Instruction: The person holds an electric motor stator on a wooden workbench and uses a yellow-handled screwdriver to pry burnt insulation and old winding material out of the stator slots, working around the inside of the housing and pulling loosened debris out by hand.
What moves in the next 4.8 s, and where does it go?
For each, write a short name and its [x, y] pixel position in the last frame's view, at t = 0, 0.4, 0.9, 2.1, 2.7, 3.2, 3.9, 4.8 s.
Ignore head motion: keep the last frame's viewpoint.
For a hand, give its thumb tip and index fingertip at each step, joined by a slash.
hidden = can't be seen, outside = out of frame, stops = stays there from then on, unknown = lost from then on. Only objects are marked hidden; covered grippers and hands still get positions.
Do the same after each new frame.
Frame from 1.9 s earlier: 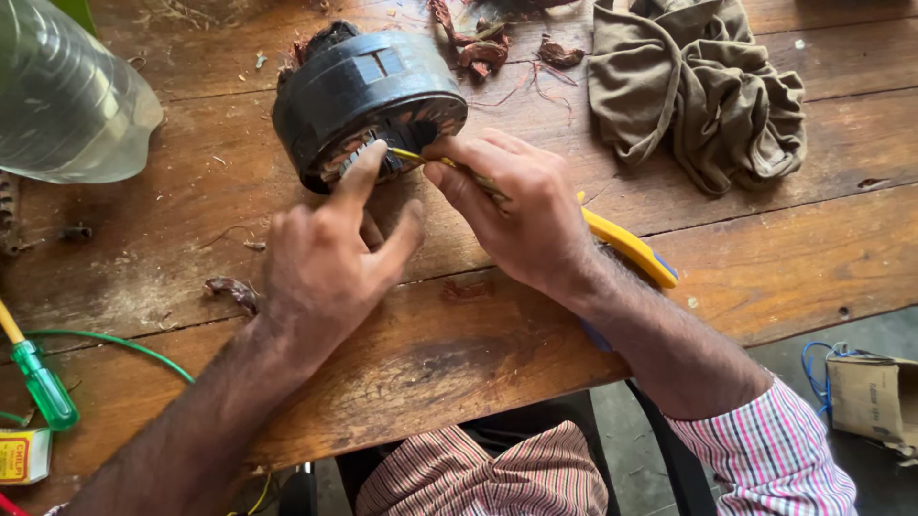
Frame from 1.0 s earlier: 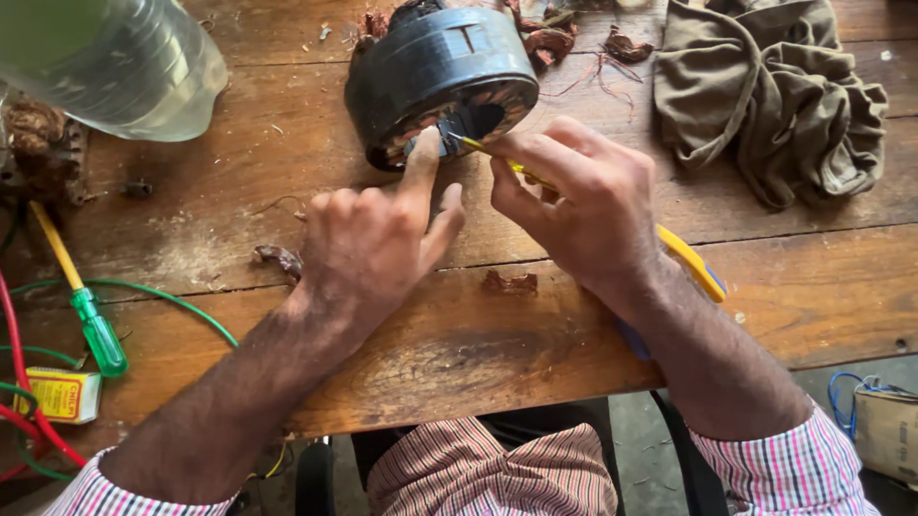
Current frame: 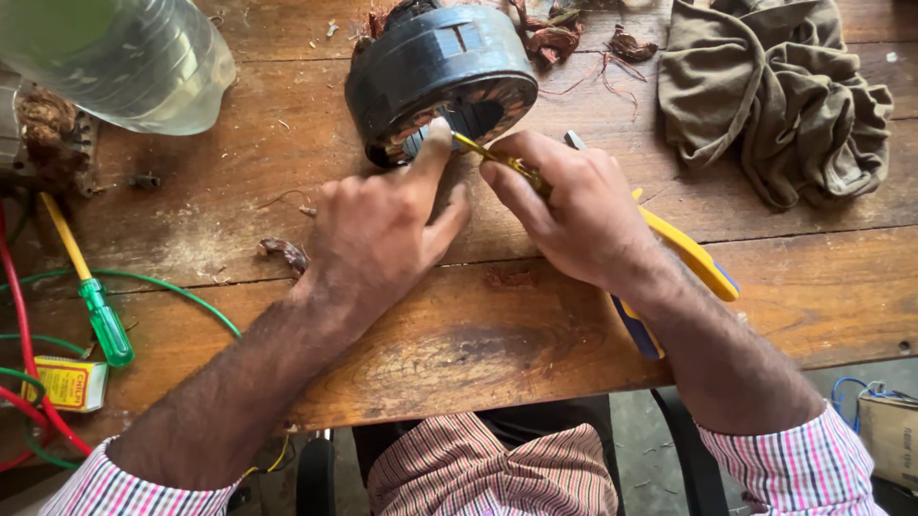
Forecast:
dark round motor stator with copper windings: [440, 80] [447, 79] [447, 80] [455, 80] [456, 84] [447, 100] [481, 99] [471, 93]
yellow-handled screwdriver: [516, 168] [518, 150] [517, 166] [527, 177] [542, 168] [564, 111] [585, 121] [556, 152]
left hand: [458, 189]/[437, 124] [463, 191]/[437, 104] [460, 191]/[426, 126] [465, 175]/[428, 192] [402, 109]/[376, 65] [425, 95]/[397, 158] [515, 210]/[483, 188] [479, 171]/[450, 146]
right hand: [487, 171]/[490, 151] [491, 152]/[493, 117] [491, 164]/[499, 149] [504, 174]/[513, 156] [515, 157]/[531, 149] [544, 110]/[555, 84] [536, 123]/[564, 38] [490, 182]/[552, 51]

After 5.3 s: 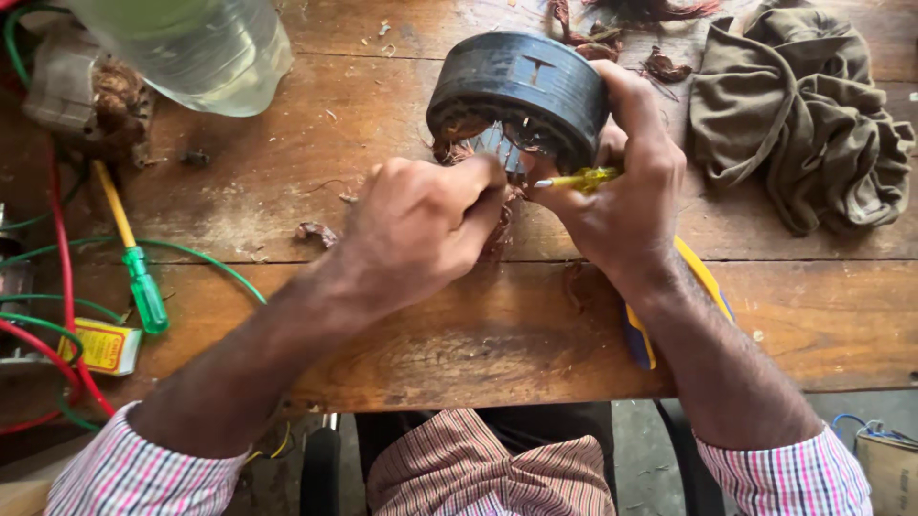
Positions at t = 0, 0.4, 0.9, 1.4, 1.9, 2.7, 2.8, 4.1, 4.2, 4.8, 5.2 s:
dark round motor stator with copper windings: [518, 103] [506, 110] [492, 102] [501, 108] [507, 105] [505, 112] [510, 111] [515, 115] [511, 114] [494, 110] [490, 95]
yellow-handled screwdriver: [585, 179] [570, 188] [556, 186] [561, 191] [574, 184] [588, 189] [639, 176] [545, 227] [534, 217] [517, 226] [521, 215]
left hand: [493, 198]/[486, 192] [506, 199]/[478, 162] [484, 160]/[430, 193] [500, 242]/[476, 231] [510, 243]/[464, 164] [504, 218]/[462, 177] [506, 221]/[467, 176] [514, 228]/[468, 169] [511, 225]/[472, 168] [502, 223]/[473, 173] [503, 207]/[479, 170]
right hand: [525, 149]/[591, 74] [508, 161]/[578, 78] [501, 160]/[571, 71] [506, 166]/[575, 80] [510, 153]/[578, 75] [527, 192]/[604, 80] [583, 184]/[625, 113] [536, 231]/[554, 230] [541, 235]/[552, 233] [533, 245]/[533, 227] [539, 230]/[556, 221]

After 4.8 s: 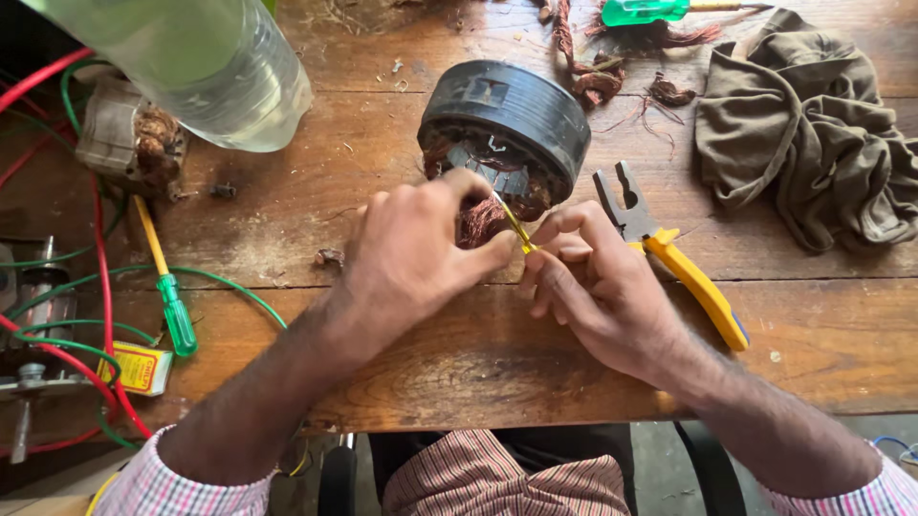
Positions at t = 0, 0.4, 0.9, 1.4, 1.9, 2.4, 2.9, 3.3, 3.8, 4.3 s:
dark round motor stator with copper windings: [503, 135] [498, 122] [468, 114] [473, 101] [457, 98] [469, 100] [466, 110] [459, 115] [459, 122] [457, 133]
yellow-handled screwdriver: [528, 247] [532, 235] [546, 213] [554, 212] [676, 201] [558, 61] [556, 87] [552, 93] [552, 100] [555, 128]
left hand: [512, 244]/[484, 196] [513, 229]/[489, 193] [528, 219]/[492, 165] [526, 202]/[493, 176] [503, 202]/[465, 173] [470, 220]/[455, 166] [471, 188]/[438, 162] [467, 191]/[442, 164] [468, 195]/[448, 166] [464, 204]/[424, 174]
right hand: [543, 265]/[543, 247] [550, 250]/[566, 242] [544, 225]/[544, 202] [536, 219]/[530, 199] [627, 170]/[622, 163] [483, 153]/[539, 50] [490, 181]/[533, 88] [486, 188]/[531, 91] [491, 196]/[533, 102] [494, 207]/[529, 114]

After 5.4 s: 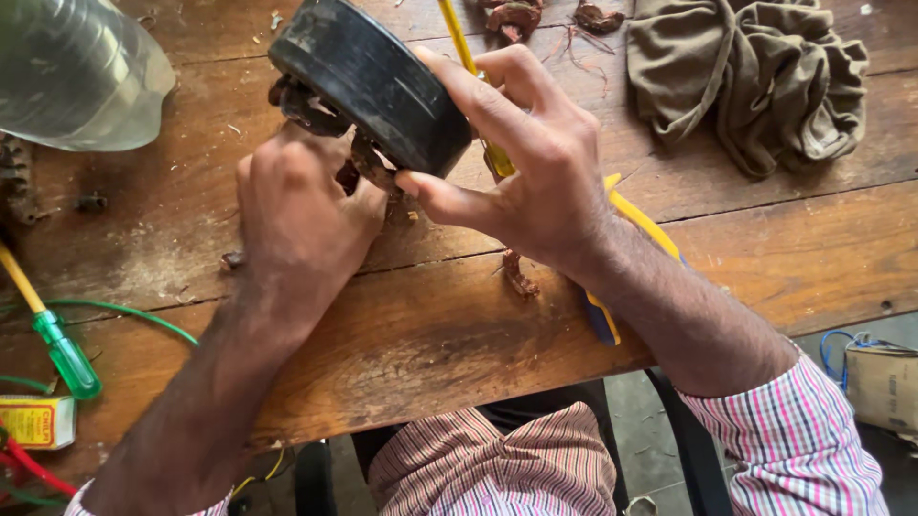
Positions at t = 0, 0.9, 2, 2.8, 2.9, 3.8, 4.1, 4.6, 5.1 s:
dark round motor stator with copper windings: [370, 89] [371, 91] [381, 68] [392, 67] [403, 71] [386, 91] stops
yellow-handled screwdriver: [482, 103] [479, 120] [491, 101] [499, 97] [503, 98] [487, 119] stops
left hand: [377, 173]/[355, 168] [374, 184]/[344, 173] [443, 188]/[372, 186] [409, 206]/[383, 151] [410, 197]/[386, 160] [395, 168]/[357, 158] [406, 161]/[342, 140] [379, 153]/[349, 152] [391, 152]/[369, 136]
right hand: [411, 175]/[441, 63] [409, 179]/[439, 65] [426, 155]/[457, 49] [435, 156]/[457, 73] [447, 161]/[468, 91] [440, 187]/[448, 110] [437, 186]/[446, 102] stops

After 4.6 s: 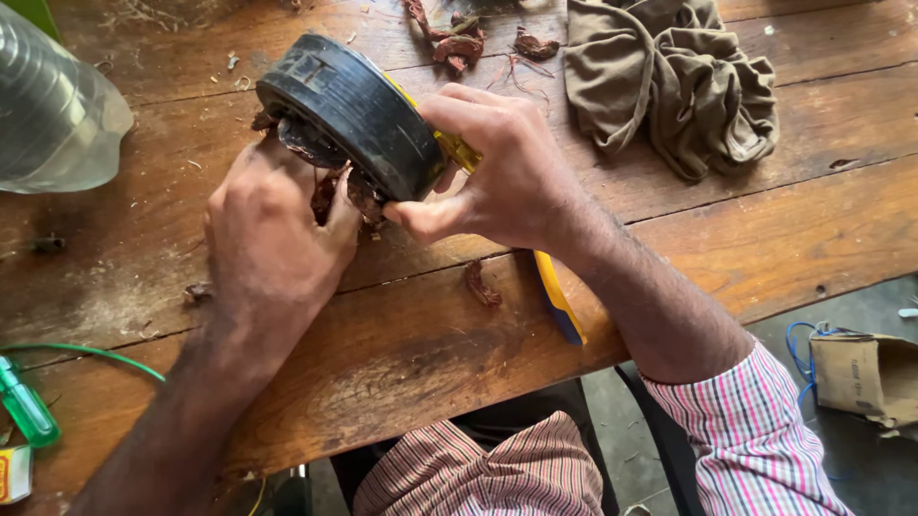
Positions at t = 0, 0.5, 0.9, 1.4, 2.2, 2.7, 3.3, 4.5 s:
left hand: [343, 179]/[313, 180] [354, 177]/[332, 163] [344, 197]/[330, 162] [358, 198]/[340, 182] [359, 207]/[361, 159] [349, 200]/[348, 141] [411, 244]/[379, 178] [402, 253]/[389, 172]
right hand: [399, 208]/[398, 129] [394, 208]/[400, 129] [393, 210]/[404, 131] [400, 211]/[412, 137] [403, 213]/[411, 139] [398, 210]/[401, 132] [392, 226]/[408, 148] [387, 227]/[402, 161]

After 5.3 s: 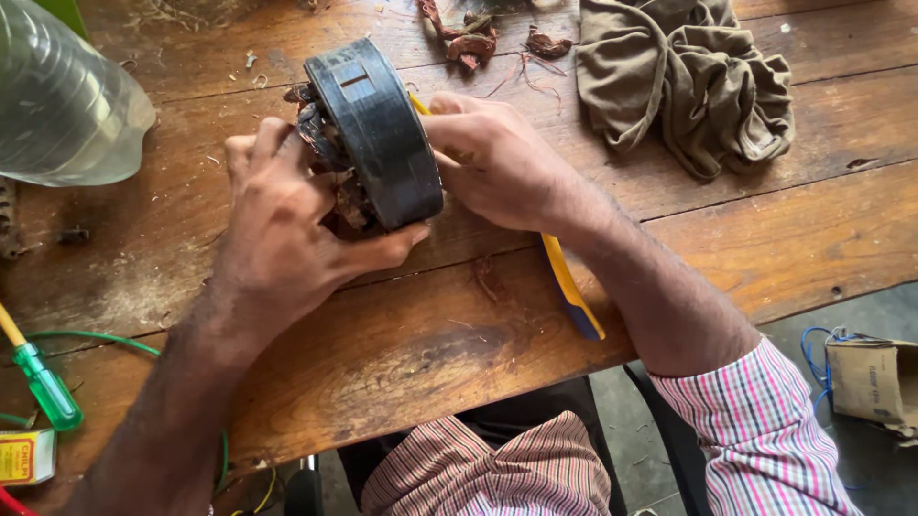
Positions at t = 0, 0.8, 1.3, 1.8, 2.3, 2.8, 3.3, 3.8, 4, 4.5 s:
dark round motor stator with copper windings: [372, 135] [383, 152] [379, 130] [313, 99] [307, 125] [306, 120] [308, 121] [310, 120] [318, 117] [338, 117]
yellow-handled screwdriver: [425, 112] [427, 107] [433, 99] [394, 83] [391, 120] [396, 116] [404, 141] [393, 150] [502, 204] hidden
left hand: [418, 256]/[375, 187] [416, 272]/[374, 207] [392, 177]/[271, 57] [332, 149]/[273, 59] [317, 173]/[267, 61] [314, 174]/[275, 66] [312, 178]/[266, 66] [316, 174]/[266, 69] [329, 175]/[276, 60] [347, 175]/[299, 60]
right hand: [418, 161]/[390, 143] [430, 177]/[383, 149] [427, 167]/[393, 136] [369, 144]/[359, 144] [346, 188]/[340, 161] [348, 185]/[343, 164] [356, 184]/[364, 162] [354, 191]/[361, 180] [482, 264]/[514, 254] [503, 381]/[490, 326]

